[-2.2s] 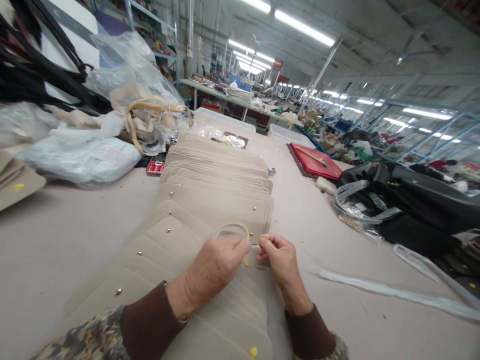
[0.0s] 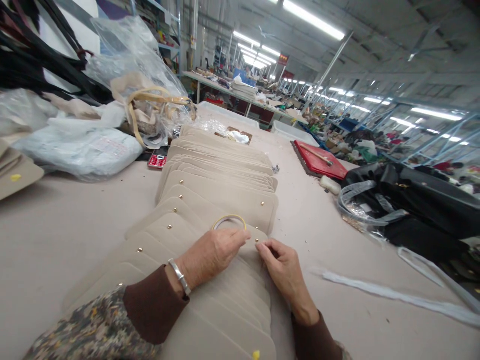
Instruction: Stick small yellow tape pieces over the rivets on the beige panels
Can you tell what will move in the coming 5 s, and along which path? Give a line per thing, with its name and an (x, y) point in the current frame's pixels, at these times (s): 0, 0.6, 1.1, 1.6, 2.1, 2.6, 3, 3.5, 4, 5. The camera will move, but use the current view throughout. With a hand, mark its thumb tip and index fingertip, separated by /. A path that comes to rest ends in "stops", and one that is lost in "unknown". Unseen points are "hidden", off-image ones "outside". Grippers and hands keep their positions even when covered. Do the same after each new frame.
yellow tape roll: (229, 228) (231, 234) (228, 228) (227, 226) (226, 226) (227, 227) (225, 220) (233, 234) (236, 228) (214, 189)
left hand: (242, 244)/(249, 242) (245, 250)/(247, 250) (241, 246)/(242, 252) (237, 247)/(237, 252) (236, 245)/(236, 249) (234, 244)/(237, 249) (237, 238)/(239, 241) (247, 249)/(256, 232) (253, 236)/(248, 244) (238, 205)/(235, 206)
right hand: (259, 246)/(257, 254) (257, 252)/(250, 255) (262, 239)/(263, 244) (257, 244)/(254, 248) (260, 240)/(261, 234) (256, 239)/(251, 243) (252, 258)/(250, 266) (256, 248)/(249, 248) (257, 236)/(256, 241) unknown

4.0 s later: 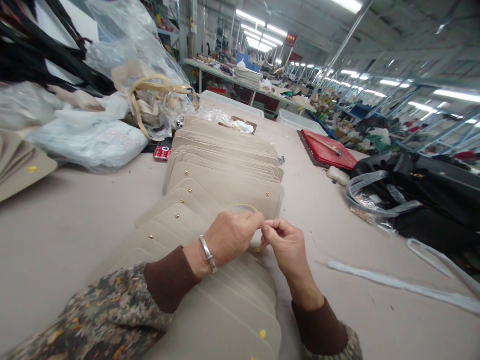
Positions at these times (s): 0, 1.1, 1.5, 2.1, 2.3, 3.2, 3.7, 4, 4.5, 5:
yellow tape roll: (241, 217) (220, 180) (220, 187) (233, 207) (239, 213) (231, 219) (231, 218) (238, 214) (241, 224) (240, 224)
left hand: (259, 225)/(254, 232) (243, 195)/(241, 196) (241, 204)/(238, 206) (243, 226)/(242, 229) (247, 234)/(246, 237) (238, 235)/(242, 239) (240, 236)/(242, 240) (247, 231)/(252, 232) (256, 239)/(264, 224) (254, 238)/(252, 244)

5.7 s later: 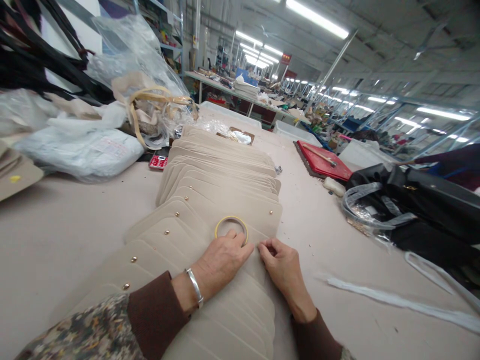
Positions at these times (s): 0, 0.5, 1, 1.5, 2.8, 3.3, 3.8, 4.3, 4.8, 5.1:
yellow tape roll: (231, 232) (228, 231) (229, 231) (238, 235) (232, 221) (232, 221) (232, 223) (240, 228) stops
left hand: (243, 252)/(244, 255) (239, 250)/(241, 254) (239, 247)/(243, 252) (253, 252)/(264, 233) (243, 240)/(244, 242) (245, 242)/(245, 246) (243, 242)/(244, 246) (252, 246)/(266, 235) (253, 248)/(260, 242) (253, 244)/(251, 253)

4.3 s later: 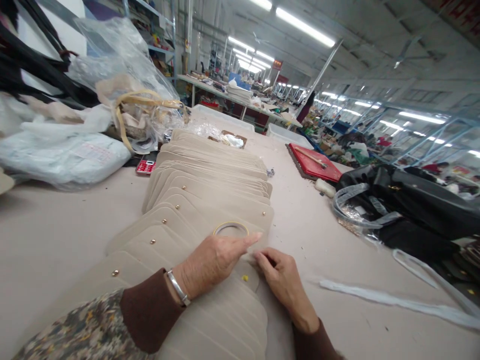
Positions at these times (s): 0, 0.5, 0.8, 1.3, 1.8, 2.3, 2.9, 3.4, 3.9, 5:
yellow tape roll: (230, 234) (233, 235) (229, 236) (222, 228) (221, 230) (217, 233) (226, 236) (232, 236) (235, 234) (226, 225)
left hand: (242, 252)/(256, 241) (244, 254)/(250, 248) (243, 250)/(242, 259) (235, 246)/(234, 251) (236, 250)/(234, 254) (235, 251)/(234, 256) (242, 251)/(253, 239) (246, 256)/(250, 251) (249, 251)/(246, 259) (237, 246)/(236, 249)
right hand: (256, 257)/(254, 265) (255, 255)/(248, 259) (252, 253)/(249, 255) (259, 243)/(258, 247) (255, 245)/(254, 244) (254, 250)/(254, 253) (256, 250)/(253, 251) (255, 255)/(248, 259) (255, 242)/(255, 249) (258, 246)/(259, 241)

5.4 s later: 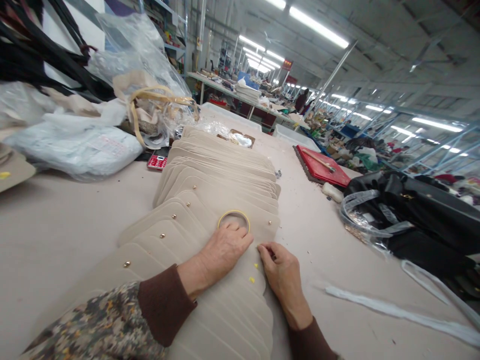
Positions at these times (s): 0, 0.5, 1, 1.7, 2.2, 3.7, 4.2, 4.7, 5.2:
yellow tape roll: (234, 225) (241, 228) (242, 233) (237, 233) (247, 245) (221, 223) (233, 226) (238, 237) (238, 236)
left hand: (245, 245)/(244, 248) (250, 247)/(259, 246) (253, 253)/(261, 246) (250, 248)/(250, 258) (259, 258)/(254, 266) (231, 238)/(233, 243) (241, 242)/(249, 243) (250, 253)/(260, 240) (250, 249)/(249, 258)
right hand: (263, 247)/(259, 251) (259, 257)/(256, 264) (265, 253)/(257, 256) (259, 248)/(257, 252) (280, 239)/(279, 245) (264, 253)/(260, 256) (260, 254)/(257, 258) (262, 254)/(253, 255) (262, 242)/(260, 247)

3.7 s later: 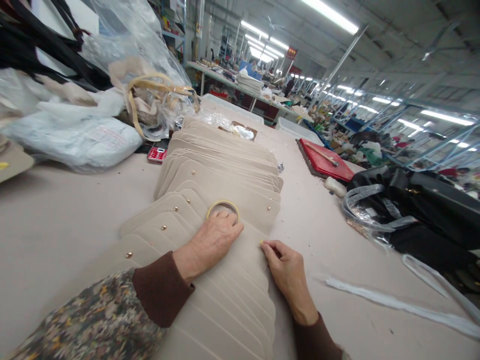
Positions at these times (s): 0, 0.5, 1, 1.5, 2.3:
yellow tape roll: (223, 216) (235, 219) (239, 230) (240, 228) (230, 215)
left hand: (233, 231)/(234, 235) (243, 235)/(251, 236) (251, 246)/(262, 233) (252, 242)/(251, 251) (241, 233)/(241, 235)
right hand: (265, 246)/(261, 248) (262, 247)/(258, 250) (264, 246)/(255, 247) (264, 235)/(261, 240) (260, 237)/(256, 241)

